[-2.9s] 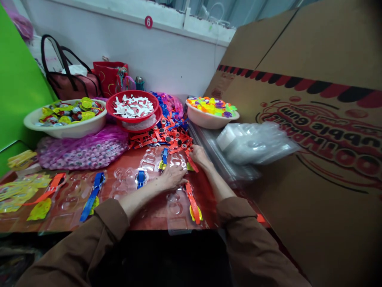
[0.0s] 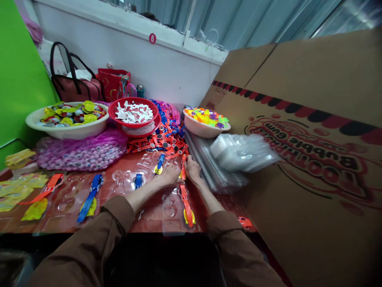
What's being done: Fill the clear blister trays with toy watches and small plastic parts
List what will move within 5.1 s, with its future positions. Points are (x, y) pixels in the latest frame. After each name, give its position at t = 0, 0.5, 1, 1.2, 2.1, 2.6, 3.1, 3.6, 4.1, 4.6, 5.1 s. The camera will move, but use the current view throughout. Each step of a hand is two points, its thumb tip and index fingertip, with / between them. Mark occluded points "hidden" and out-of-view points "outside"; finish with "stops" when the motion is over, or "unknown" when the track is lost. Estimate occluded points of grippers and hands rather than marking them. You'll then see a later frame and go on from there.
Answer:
orange toy watch: (183, 169) (183, 169) (183, 172) (183, 173) (190, 175) (190, 175) (190, 175) (192, 174) (201, 182) stops
clear blister tray: (175, 167) (175, 167) (174, 167) (175, 168) (183, 180) (183, 180) (183, 180) (185, 180) (195, 192) stops
orange toy watch: (186, 205) (186, 205) (186, 205) (186, 205) (186, 205) (177, 203) (167, 204) (163, 200) stops
clear blister tray: (177, 210) (177, 210) (177, 210) (177, 210) (177, 210) (166, 207) (155, 206) (153, 202) stops
left hand: (182, 182)/(177, 177) (180, 182)/(177, 177) (181, 182)/(178, 178) (177, 179)/(178, 176) outside/(170, 281) (152, 235)/(151, 214) (153, 241)/(152, 210) (150, 231)/(153, 210) (148, 233)/(150, 208) (142, 229)/(144, 207) (149, 227)/(151, 205)

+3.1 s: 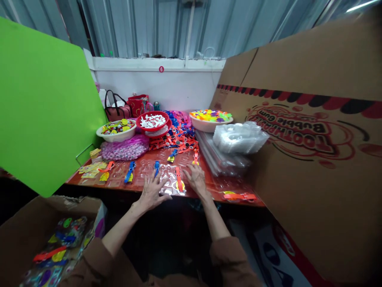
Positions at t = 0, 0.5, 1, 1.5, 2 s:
left hand: (169, 197)/(168, 179) (168, 193)/(169, 181) (166, 194)/(167, 180) (162, 191)/(163, 180) (166, 186)/(166, 174)
right hand: (184, 172)/(185, 168) (191, 169)/(191, 167) (192, 180)/(191, 177) (192, 182)/(191, 182) (190, 160)/(188, 160)

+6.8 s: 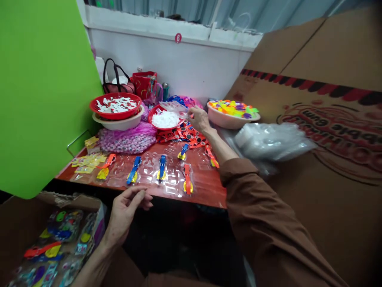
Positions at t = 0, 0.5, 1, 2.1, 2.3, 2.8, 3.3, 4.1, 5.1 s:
clear blister tray: (175, 109) (188, 245) (200, 252) (186, 261) (182, 258) (178, 213) (171, 181) (122, 172) (155, 155)
clear blister tray: (175, 109) (185, 244) (195, 249) (181, 256) (177, 255) (168, 263) (164, 254) (122, 224) (155, 135)
left hand: (146, 190)/(146, 188) (179, 209)/(177, 198) (204, 254)/(192, 210) outside/(171, 194) (179, 278)/(170, 191) (151, 199)/(154, 191) (160, 199)/(159, 195) (115, 182)/(115, 177) (160, 135)/(161, 127)
right hand: (189, 117)/(187, 116) (209, 221)/(197, 214) (201, 213)/(196, 209) (185, 221)/(189, 229) (180, 215)/(185, 222) (195, 187)/(200, 193) (179, 162)/(184, 167) (135, 157)/(143, 162) (197, 139)/(193, 139)

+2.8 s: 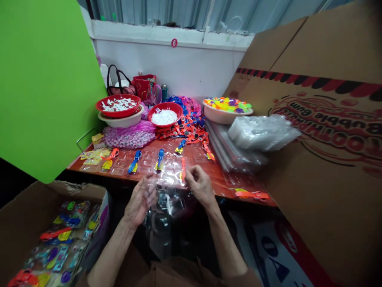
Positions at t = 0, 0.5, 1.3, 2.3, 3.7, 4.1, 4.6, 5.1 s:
clear blister tray: (171, 191) (164, 164) (123, 157) (151, 143) hidden hidden hidden hidden
clear blister tray: (160, 227) (158, 222) (123, 199) (151, 127) hidden hidden hidden hidden
orange toy watch: hidden hidden hidden hidden (179, 167) (179, 179) (182, 186) (181, 191)
left hand: (147, 177)/(151, 174) (155, 179)/(156, 179) (117, 165)/(118, 164) (155, 127)/(157, 120) (182, 147)/(181, 146) (182, 156)/(180, 158) (185, 169)/(182, 167) (182, 176)/(183, 173)
right hand: (186, 171)/(191, 177) (171, 149)/(177, 154) (135, 146)/(142, 151) (194, 134)/(190, 134) (177, 151)/(177, 153) (185, 188)/(178, 182) (184, 188)/(180, 186) (184, 183)/(181, 194)

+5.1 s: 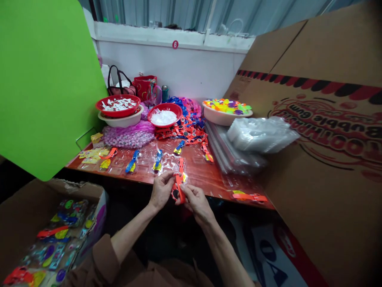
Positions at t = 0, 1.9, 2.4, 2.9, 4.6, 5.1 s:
orange toy watch: (177, 191) (109, 126) (99, 122) (101, 124) (137, 156) (149, 173)
left hand: (178, 176)/(180, 173) (112, 106)/(110, 112) (104, 109)/(107, 110) (106, 110)/(107, 112) (145, 137)/(146, 143) (155, 149)/(158, 147)
right hand: (180, 183)/(177, 194) (142, 113)/(141, 115) (137, 115)/(138, 111) (137, 112)/(138, 111) (156, 151)/(159, 153) (147, 161)/(152, 162)

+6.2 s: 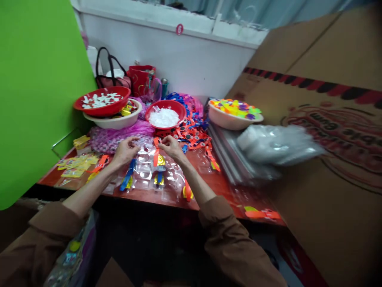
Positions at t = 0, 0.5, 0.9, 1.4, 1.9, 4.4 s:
clear blister tray: (149, 162) (216, 199) (217, 203) (218, 200) (216, 199) (219, 202)
orange toy watch: (156, 152) (234, 205) (238, 208) (237, 203) (233, 200) (231, 204)
small yellow packet: (161, 160) (243, 222) (247, 224) (244, 217) (241, 217) (236, 216)
left hand: (144, 149)/(143, 140) (211, 186)/(207, 181) (222, 228)/(222, 203) (213, 225)/(218, 203) (218, 229)/(229, 208) (172, 240)/(179, 223)
right hand: (160, 146)/(164, 145) (224, 188)/(227, 189) (225, 202)/(222, 189) (228, 194)/(223, 185) (221, 195)/(217, 185) (173, 232)/(167, 234)

